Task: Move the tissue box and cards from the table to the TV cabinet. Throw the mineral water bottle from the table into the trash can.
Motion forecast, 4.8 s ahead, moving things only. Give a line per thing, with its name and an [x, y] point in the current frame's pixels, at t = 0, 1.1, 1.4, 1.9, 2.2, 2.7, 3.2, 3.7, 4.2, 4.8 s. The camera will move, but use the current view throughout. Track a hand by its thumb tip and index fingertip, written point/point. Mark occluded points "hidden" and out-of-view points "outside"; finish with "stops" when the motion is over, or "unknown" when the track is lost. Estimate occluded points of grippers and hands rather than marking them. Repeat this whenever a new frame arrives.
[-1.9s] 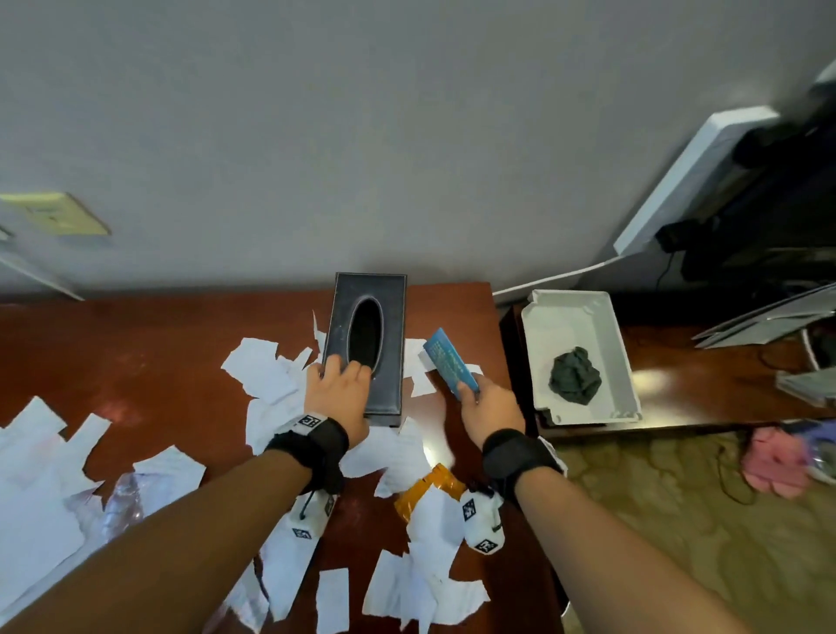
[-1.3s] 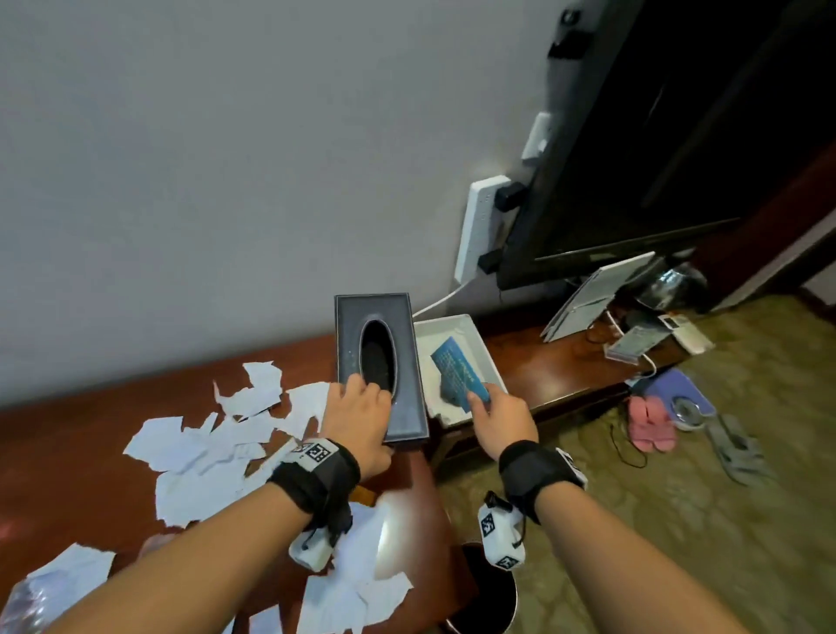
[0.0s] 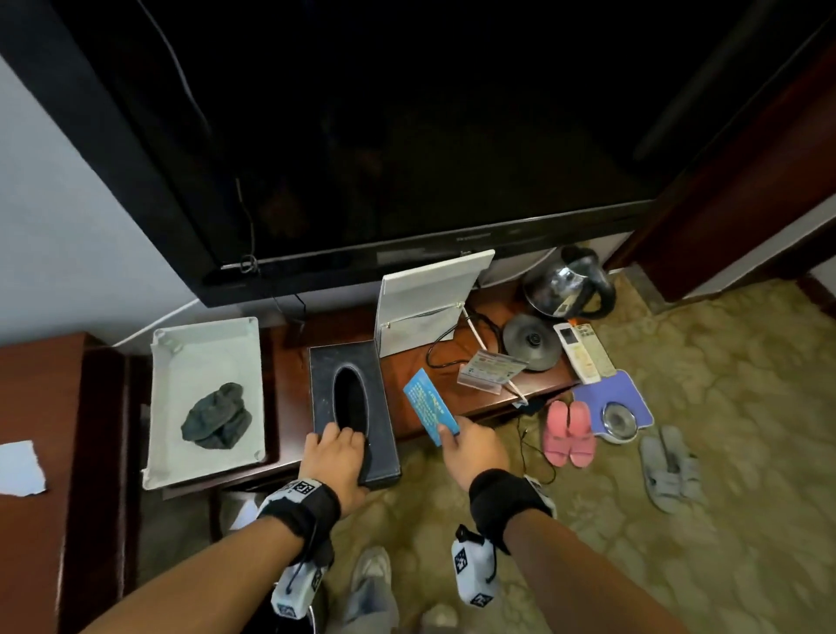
dark tissue box: [351, 405] [356, 382] [356, 390] stops
blue card: [430, 404] [418, 391] [418, 381] [416, 385] stops
left hand: [369, 485]/[358, 442] [382, 440]/[371, 400] [385, 401]/[372, 379] [263, 441]/[236, 421] outside unknown
right hand: [440, 423]/[448, 426] [437, 400]/[448, 391] [430, 370]/[431, 357] [296, 419]/[293, 400] outside/[50, 629] outside unknown

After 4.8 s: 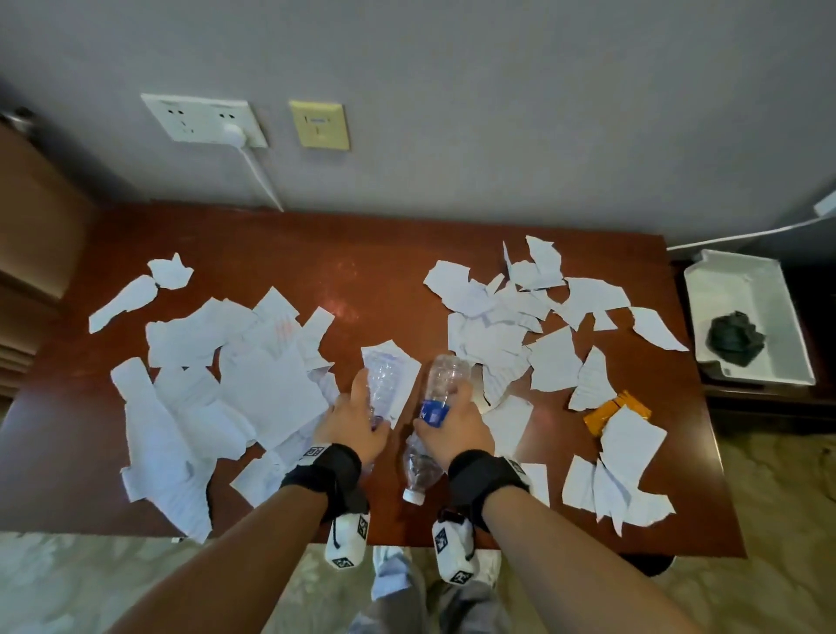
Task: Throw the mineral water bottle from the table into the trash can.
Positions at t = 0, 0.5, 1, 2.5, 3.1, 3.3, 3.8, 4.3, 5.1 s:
clear water bottle with blue label: [379, 403] [422, 358] [636, 447] [805, 535] [660, 532] [637, 520] [616, 518] [617, 510] [629, 520]
clear water bottle with blue label and white cap: [434, 416] [493, 371] [729, 470] outside [717, 538] [688, 532] [658, 531] [659, 530] [687, 551]
left hand: [388, 418]/[368, 370] [441, 378]/[397, 318] [679, 480]/[624, 399] outside/[809, 539] [672, 552]/[647, 513] [649, 541]/[629, 504] [620, 540]/[614, 508] [609, 534]/[611, 514] [626, 534]/[623, 507]
right hand: [416, 421]/[450, 386] [474, 389]/[512, 352] [689, 489]/[738, 441] outside [687, 546]/[695, 500] [664, 537]/[666, 498] [641, 527]/[634, 499] [640, 518]/[632, 497] [659, 526]/[647, 507]

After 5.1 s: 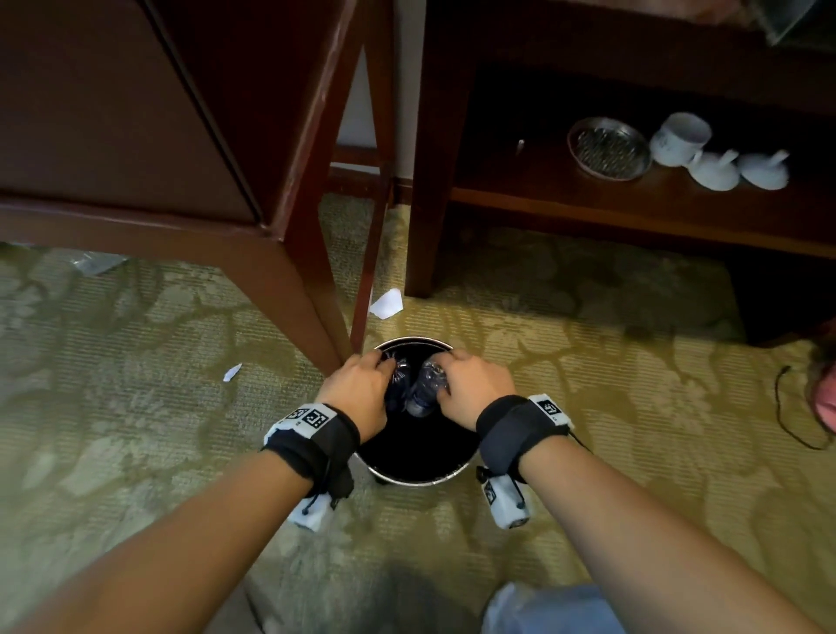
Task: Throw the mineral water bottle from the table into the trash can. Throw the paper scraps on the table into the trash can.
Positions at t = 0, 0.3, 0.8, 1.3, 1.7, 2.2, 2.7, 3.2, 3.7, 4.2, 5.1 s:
clear water bottle with blue label: [396, 380] [390, 358] hidden hidden hidden hidden hidden hidden hidden hidden hidden
clear water bottle with blue label and white cap: [426, 386] [447, 338] [447, 338] hidden hidden hidden hidden hidden hidden hidden hidden
right hand: [441, 387]/[433, 360] [487, 355]/[489, 325] unknown

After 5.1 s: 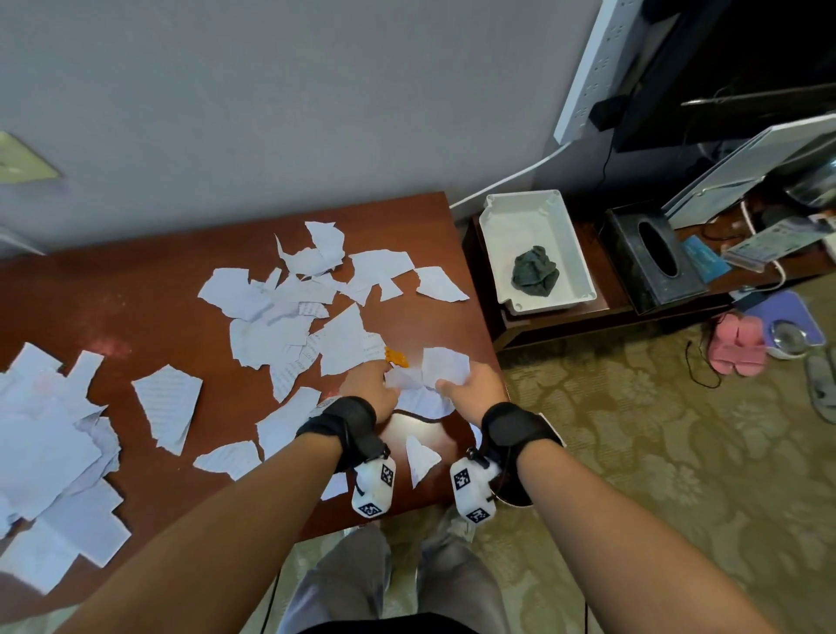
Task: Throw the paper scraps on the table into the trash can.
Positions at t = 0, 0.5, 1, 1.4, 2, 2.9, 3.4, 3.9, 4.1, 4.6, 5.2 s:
bunch of white paper scraps: [425, 383] [421, 437] [410, 418] [391, 404] [369, 389] [320, 351] [324, 363] [307, 368] [306, 369] [301, 361] [289, 419]
left hand: [398, 379]/[394, 368] [387, 435]/[397, 384] [373, 418]/[372, 410] [361, 397]/[368, 366] [329, 383]/[330, 374] [284, 360]/[274, 349] [286, 377]/[260, 330] [287, 378]/[261, 337] [279, 379]/[247, 333] [264, 355]/[261, 363] [242, 421]/[232, 422]
right hand: [435, 384]/[445, 383] [431, 445]/[439, 429] [425, 418]/[444, 408] [412, 399]/[421, 386] [409, 392]/[408, 376] [384, 351]/[374, 332] [366, 366]/[391, 338] [345, 358]/[357, 347] [356, 365]/[363, 350] [362, 350]/[389, 335] [374, 420]/[370, 397]

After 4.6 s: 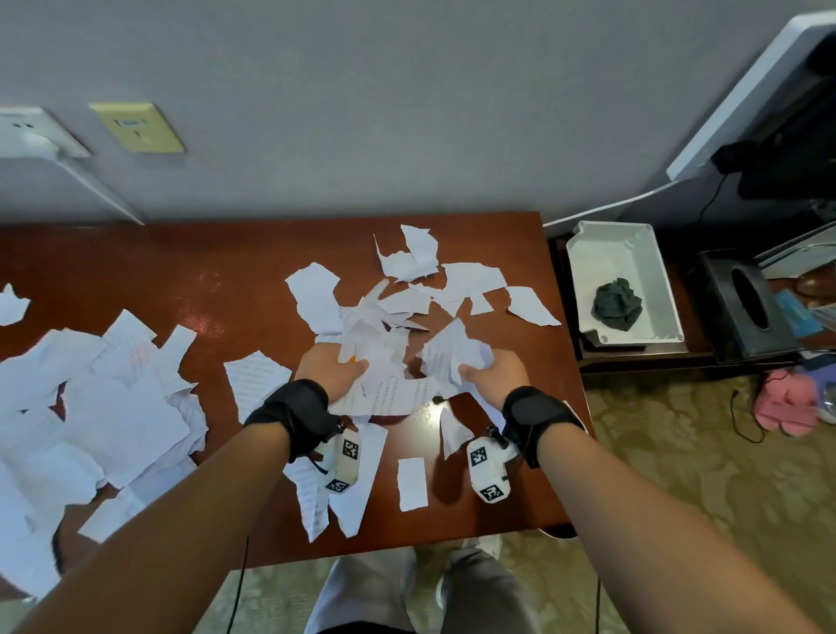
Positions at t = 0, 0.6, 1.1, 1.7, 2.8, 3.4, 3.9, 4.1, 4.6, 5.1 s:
bunch of white paper scraps: [402, 369] [376, 424] [381, 429] [363, 448] [364, 482] [330, 488] [352, 473] [402, 457] [617, 521] [701, 547]
left hand: [365, 357]/[359, 364] [330, 418]/[316, 418] [326, 426]/[315, 415] [310, 448]/[298, 447] [331, 498]/[310, 460] [292, 485]/[286, 471] [307, 464]/[305, 454] [352, 453]/[349, 439] [567, 506]/[561, 490] [659, 520]/[655, 524]
right hand: [465, 366]/[487, 353] [462, 438]/[457, 413] [464, 432]/[477, 424] [427, 474]/[441, 466] [417, 497]/[414, 488] [356, 484]/[365, 481] [392, 461]/[406, 441] [459, 458]/[469, 439] [680, 543]/[675, 532] [740, 562]/[732, 546]

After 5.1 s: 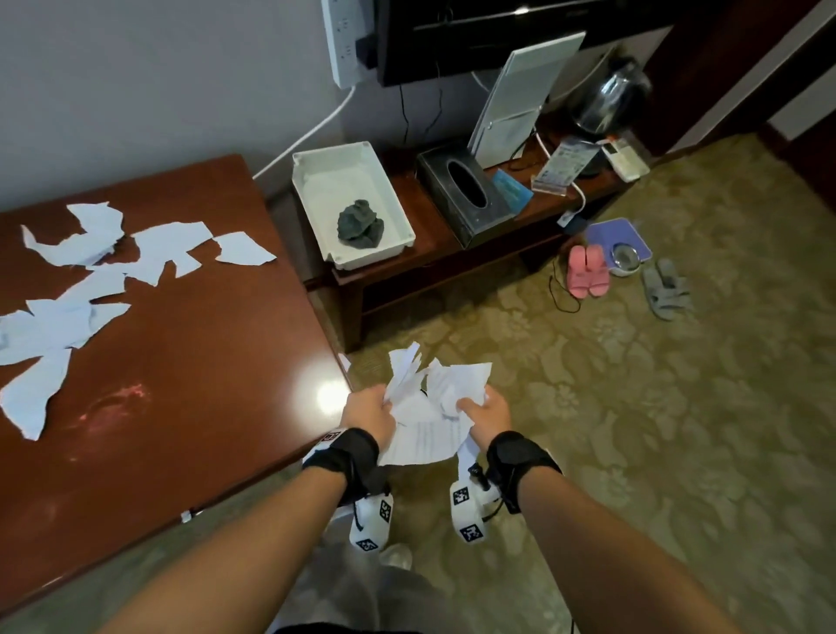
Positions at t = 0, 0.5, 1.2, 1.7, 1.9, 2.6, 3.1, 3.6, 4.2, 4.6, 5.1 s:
bunch of white paper scraps: [430, 408] [443, 417] [409, 429] [409, 425] [406, 425] [408, 427] [407, 429] [407, 429] [407, 429] [407, 429] hidden
left hand: [384, 400]/[386, 405] [411, 418]/[415, 423] [390, 434]/[389, 436] [398, 422]/[378, 420] [398, 433]/[387, 419] [401, 430]/[404, 423] [429, 434]/[422, 415] [374, 411]/[358, 384] [35, 502]/[34, 466] [26, 410]/[22, 383] [24, 377]/[44, 348]
right hand: [459, 406]/[457, 396] [470, 404]/[470, 400] [423, 424]/[420, 427] [431, 409]/[432, 411] [418, 426]/[420, 415] [418, 433]/[414, 422] [450, 419]/[442, 407] [424, 397]/[416, 372] [154, 415]/[154, 382] [136, 338]/[136, 317] [206, 262]/[212, 241]

